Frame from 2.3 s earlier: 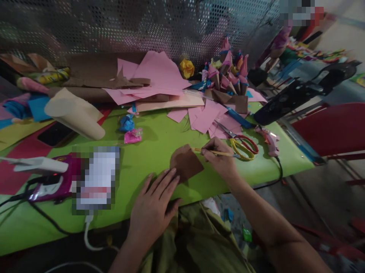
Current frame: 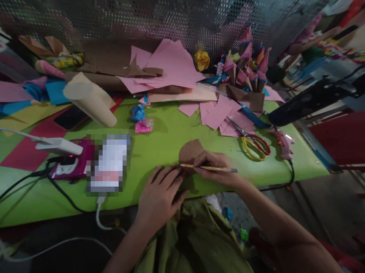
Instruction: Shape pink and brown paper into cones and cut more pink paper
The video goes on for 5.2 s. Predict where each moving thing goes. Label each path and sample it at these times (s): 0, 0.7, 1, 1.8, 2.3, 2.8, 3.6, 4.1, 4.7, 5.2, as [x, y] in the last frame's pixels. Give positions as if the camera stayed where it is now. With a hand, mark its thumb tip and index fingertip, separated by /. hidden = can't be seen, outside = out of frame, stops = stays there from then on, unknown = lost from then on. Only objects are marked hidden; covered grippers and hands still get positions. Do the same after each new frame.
yellow pencil: [208, 168] [230, 155] [230, 155] [211, 170] [234, 158] [227, 166] [216, 175] [238, 168] [227, 178] [214, 179]
right hand: [195, 168]/[195, 169] [217, 151]/[219, 154] [217, 151]/[219, 155] [197, 170]/[198, 171] [218, 155]/[220, 157] [210, 164]/[214, 167] [201, 174]/[204, 176] [222, 162]/[224, 166] [211, 173]/[214, 175] [199, 178]/[203, 181]

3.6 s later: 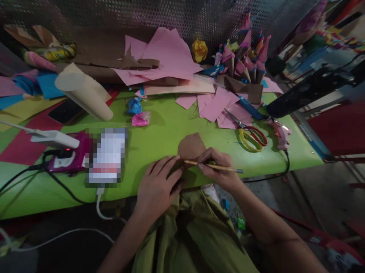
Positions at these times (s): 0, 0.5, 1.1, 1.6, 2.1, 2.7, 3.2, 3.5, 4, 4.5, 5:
yellow pencil: [213, 166] [234, 159] [223, 168] [211, 170] [224, 165] [240, 162] [214, 171] [217, 170] [235, 162] [246, 159] [219, 120]
left hand: [179, 180]/[184, 170] [180, 177]/[183, 169] [180, 180]/[185, 169] [181, 183]/[185, 173] [184, 182]/[186, 171] [184, 182]/[188, 170] [180, 186]/[187, 174] [182, 185]/[186, 175] [183, 183]/[189, 172] [182, 183]/[187, 170] [184, 152]/[179, 137]
right hand: [198, 165]/[201, 167] [219, 154]/[220, 157] [207, 164]/[210, 166] [196, 169]/[200, 171] [209, 162]/[212, 164] [221, 157]/[224, 159] [199, 170]/[204, 174] [201, 169]/[206, 171] [220, 159]/[224, 161] [228, 152]/[229, 154] [215, 122]/[205, 114]

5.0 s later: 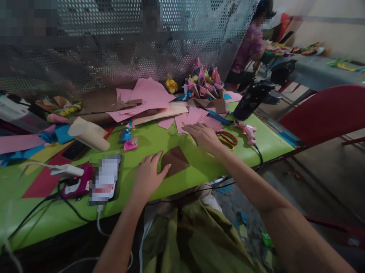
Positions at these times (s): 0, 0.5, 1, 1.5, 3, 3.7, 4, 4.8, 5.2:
yellow pencil: [193, 133] [194, 137] [186, 141] stops
small brown paper piece: [175, 161] [175, 162] [168, 134] [157, 122] [161, 127] [166, 128] [167, 130] [168, 130] [167, 125]
left hand: [168, 164]/[164, 153] [171, 158]/[168, 154] [157, 131]/[156, 128] [144, 123]/[141, 125] [160, 130]/[159, 130] [168, 133]/[170, 128] [169, 136]/[174, 127] [168, 138]/[164, 126] [161, 132]/[162, 128]
right hand: [190, 136]/[182, 130] [195, 133]/[185, 128] [198, 116]/[193, 112] [173, 109]/[170, 115] [168, 135]/[167, 134] [169, 130]/[172, 131] [170, 133]/[171, 134] [168, 128]/[169, 131] [171, 122]/[172, 126]

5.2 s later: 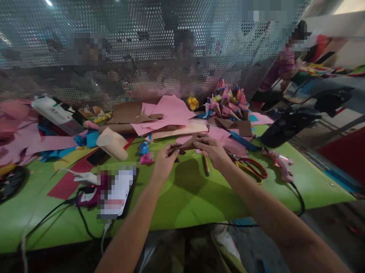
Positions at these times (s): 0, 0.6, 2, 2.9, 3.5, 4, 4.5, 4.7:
left hand: [180, 151]/[181, 146] [177, 147]/[179, 146] [175, 146]/[180, 154] [186, 152]/[185, 157] [185, 151]/[184, 154] [185, 151]/[184, 155] [179, 148]/[180, 152] [179, 149]/[179, 152]
right hand: [192, 142]/[192, 145] [194, 143]/[192, 144] [194, 143]/[192, 143] [188, 148]/[188, 151] [190, 145]/[191, 149] [191, 145]/[191, 149] [200, 137]/[199, 140] [198, 137]/[198, 141]

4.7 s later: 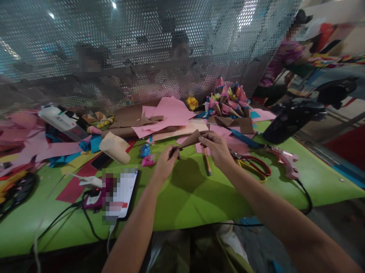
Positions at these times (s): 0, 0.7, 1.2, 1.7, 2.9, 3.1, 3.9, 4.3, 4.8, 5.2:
small brown paper piece: [191, 140] [190, 141] [191, 142] [183, 148] [188, 148] [190, 145] stops
left hand: [179, 150]/[180, 153] [176, 148]/[181, 155] [183, 151]/[182, 158] [182, 148]/[181, 155] [187, 151]/[188, 155] [180, 147]/[182, 158] [184, 153]/[187, 160] [182, 150]/[186, 159] [187, 154]/[190, 159] [189, 155]/[192, 157]
right hand: [198, 137]/[198, 141] [198, 139]/[198, 142] [197, 140]/[198, 142] [187, 150]/[189, 151] [190, 146]/[194, 148] [194, 141]/[197, 145] [198, 138]/[198, 141] [197, 138]/[198, 142] [193, 141]/[197, 146] [195, 138]/[198, 143]

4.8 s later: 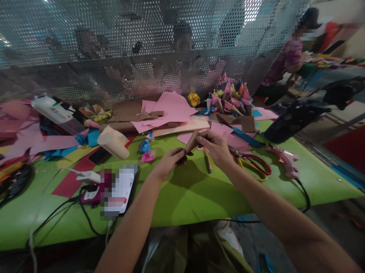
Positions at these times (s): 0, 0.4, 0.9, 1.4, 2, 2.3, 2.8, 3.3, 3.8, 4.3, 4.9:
left hand: [189, 150]/[190, 155] [191, 152]/[193, 154] [184, 150]/[189, 151] [193, 156]/[190, 149] [192, 150]/[190, 147] [190, 148]/[189, 149] [189, 148]/[189, 148] [189, 149]/[187, 152] [181, 145]/[184, 149] [182, 147]/[182, 148] [182, 145]/[186, 149]
right hand: [196, 137]/[198, 143] [198, 135]/[200, 139] [197, 137]/[198, 140] [188, 147]/[189, 152] [190, 145]/[192, 148] [190, 145]/[193, 148] [190, 146]/[190, 143] [189, 145]/[191, 147] [204, 131]/[203, 135] [202, 132]/[202, 135] [200, 135]/[202, 140]

